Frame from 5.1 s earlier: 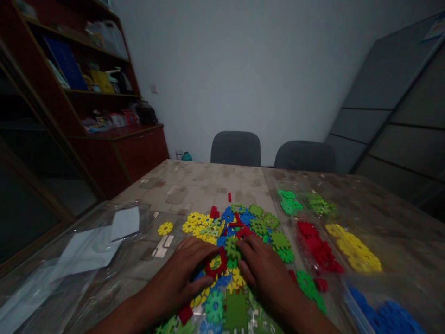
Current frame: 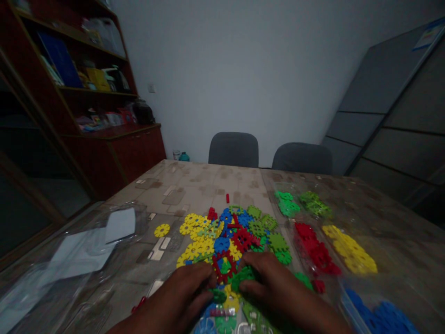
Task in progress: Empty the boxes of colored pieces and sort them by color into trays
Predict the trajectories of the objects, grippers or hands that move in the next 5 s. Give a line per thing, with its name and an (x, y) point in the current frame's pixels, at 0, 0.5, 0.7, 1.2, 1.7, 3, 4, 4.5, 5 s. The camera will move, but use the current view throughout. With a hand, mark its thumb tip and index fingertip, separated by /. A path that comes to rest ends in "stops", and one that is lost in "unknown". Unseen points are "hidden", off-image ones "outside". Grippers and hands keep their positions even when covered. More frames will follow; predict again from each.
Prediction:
bunch of green gear discs: (243, 277) (228, 286) (227, 287) (247, 264) (251, 259) (247, 264) (335, 223) (289, 202) (289, 202)
left hand: (210, 293)/(209, 300) (212, 289)/(206, 298) (213, 289)/(207, 298) (215, 283)/(216, 289) (215, 284)/(215, 291) (215, 285)/(215, 293) (213, 287)/(219, 292) (214, 281)/(218, 287) (178, 243)/(181, 223)
right hand: (247, 289)/(237, 279) (230, 290)/(225, 293) (230, 303)/(223, 295) (252, 277)/(242, 247) (258, 270)/(251, 261) (251, 280)/(239, 256) (329, 221)/(330, 227) (304, 191)/(300, 192) (256, 250)/(254, 229)

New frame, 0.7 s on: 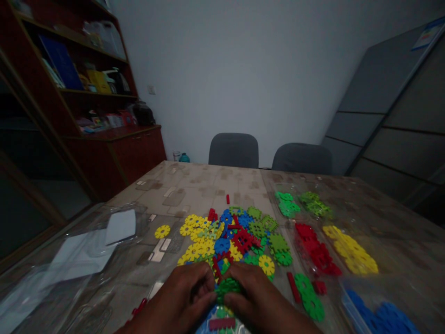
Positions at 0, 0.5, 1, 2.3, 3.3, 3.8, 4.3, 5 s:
pile of mixed colored pieces: (224, 263) (224, 263) (224, 263) (224, 263) (224, 263) (224, 263) (220, 263) (216, 267)
bunch of green gear discs: (227, 289) (247, 265) (252, 260) (247, 265) (335, 223) (290, 202) stops
bunch of red square pieces: (244, 241) (244, 241) (244, 241) (244, 241) (244, 241) (244, 241) (244, 241) (211, 285)
left hand: (214, 290)/(208, 299) (216, 285)/(217, 290) (215, 285)/(215, 292) (215, 286)/(215, 294) (214, 288)/(220, 293) (214, 282)/(218, 288) (178, 244)/(181, 224) (192, 253)/(204, 245)
right hand: (231, 305)/(223, 296) (252, 278)/(242, 248) (258, 270)/(251, 262) (252, 281)/(240, 257) (329, 222)/(330, 227) (304, 192)/(300, 192) (257, 251)/(254, 229) (238, 272)/(226, 253)

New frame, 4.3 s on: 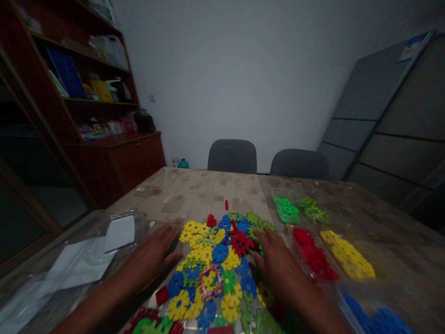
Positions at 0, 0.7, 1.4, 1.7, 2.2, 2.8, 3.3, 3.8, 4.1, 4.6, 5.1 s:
bunch of red square pieces: (242, 244) (209, 293) (212, 296) (196, 300) (197, 306) (221, 305) (309, 239) (321, 258) (322, 258) (324, 257) (324, 265)
left hand: (177, 251)/(180, 231) (191, 260)/(202, 252) (198, 297)/(211, 274) (190, 265)/(201, 257) (193, 270)/(203, 268) (192, 274)/(201, 271) (194, 274)/(202, 272) (195, 275)/(202, 274) stops
right hand: (255, 257)/(253, 236) (237, 279)/(225, 260) (231, 285)/(217, 293) (210, 320)/(198, 277) (212, 323)/(199, 273) (236, 301)/(229, 291) (321, 236)/(317, 232) (337, 254)/(320, 248) (334, 247)/(317, 238) (333, 248)/(315, 239) (334, 242)/(320, 236)

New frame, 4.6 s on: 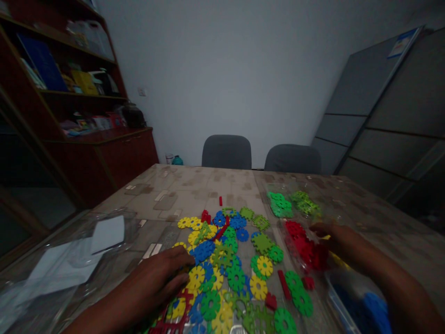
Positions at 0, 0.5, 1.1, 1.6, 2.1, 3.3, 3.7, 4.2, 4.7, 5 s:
bunch of olive green lattice pieces: (222, 256) (222, 256) (222, 256) (221, 253) (192, 283) (203, 294) (270, 218) (318, 195) (307, 202) (307, 202)
left hand: (189, 274)/(197, 271) (187, 274)/(195, 272) (167, 305)/(187, 270) (162, 299)/(178, 282) (179, 278)/(181, 276) (191, 294)/(192, 292) (190, 289)/(194, 287) (188, 290)/(197, 283) (185, 291)/(196, 283) (184, 293)/(198, 278)
right hand: (324, 239)/(307, 231) (325, 234)/(312, 228) (263, 299)/(245, 275) (228, 279)/(215, 263) (231, 261)/(223, 250) (215, 293)/(206, 281) (280, 221)/(276, 221) (320, 192)/(323, 194) (308, 202)/(309, 198) (313, 201)/(315, 197)

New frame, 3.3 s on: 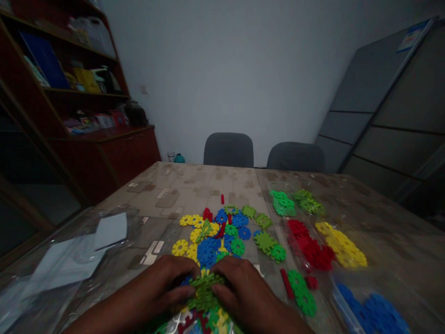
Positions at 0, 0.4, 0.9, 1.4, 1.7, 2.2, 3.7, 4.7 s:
bunch of olive green lattice pieces: (205, 290) (273, 216) (321, 193) (310, 200) (310, 200) hidden (306, 200) (308, 201)
left hand: (193, 290)/(194, 288) (192, 285)/(196, 284) (190, 287)/(199, 280) (187, 288)/(198, 280) (186, 289)/(200, 274) (187, 291)/(200, 276) (190, 291)/(202, 275) (181, 306)/(204, 273)
right hand: (216, 290)/(208, 278) (283, 219)/(279, 219) (324, 191)/(327, 192) (311, 201)/(312, 197) (316, 200)/(318, 196) unknown

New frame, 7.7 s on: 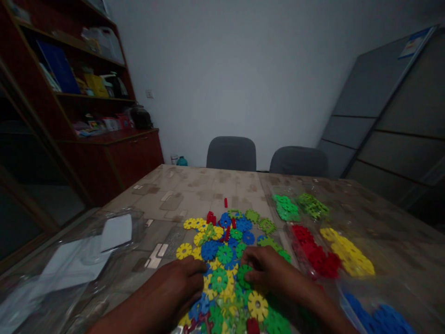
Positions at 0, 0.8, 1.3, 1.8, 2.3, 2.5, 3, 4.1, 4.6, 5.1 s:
stack of green gear discs: (245, 274) (244, 276) (240, 271) (226, 279) (225, 259) (226, 258) (225, 252) (288, 208) stops
left hand: (204, 287)/(206, 298) (212, 305)/(226, 303) (206, 294)/(217, 289) (203, 296)/(212, 292) (201, 299)/(214, 289) (201, 298)/(215, 287) (200, 298)/(216, 287) (198, 298)/(215, 284) (182, 297)/(206, 273) (175, 312)/(204, 279)
right hand: (250, 279)/(243, 270) (249, 288)/(246, 276) (247, 283)/(241, 275) (232, 297)/(223, 274) (232, 269)/(228, 265) (231, 263)/(227, 256) (231, 261)/(228, 261) (307, 199)/(298, 198) (283, 322)/(267, 286) (267, 303)/(250, 274)

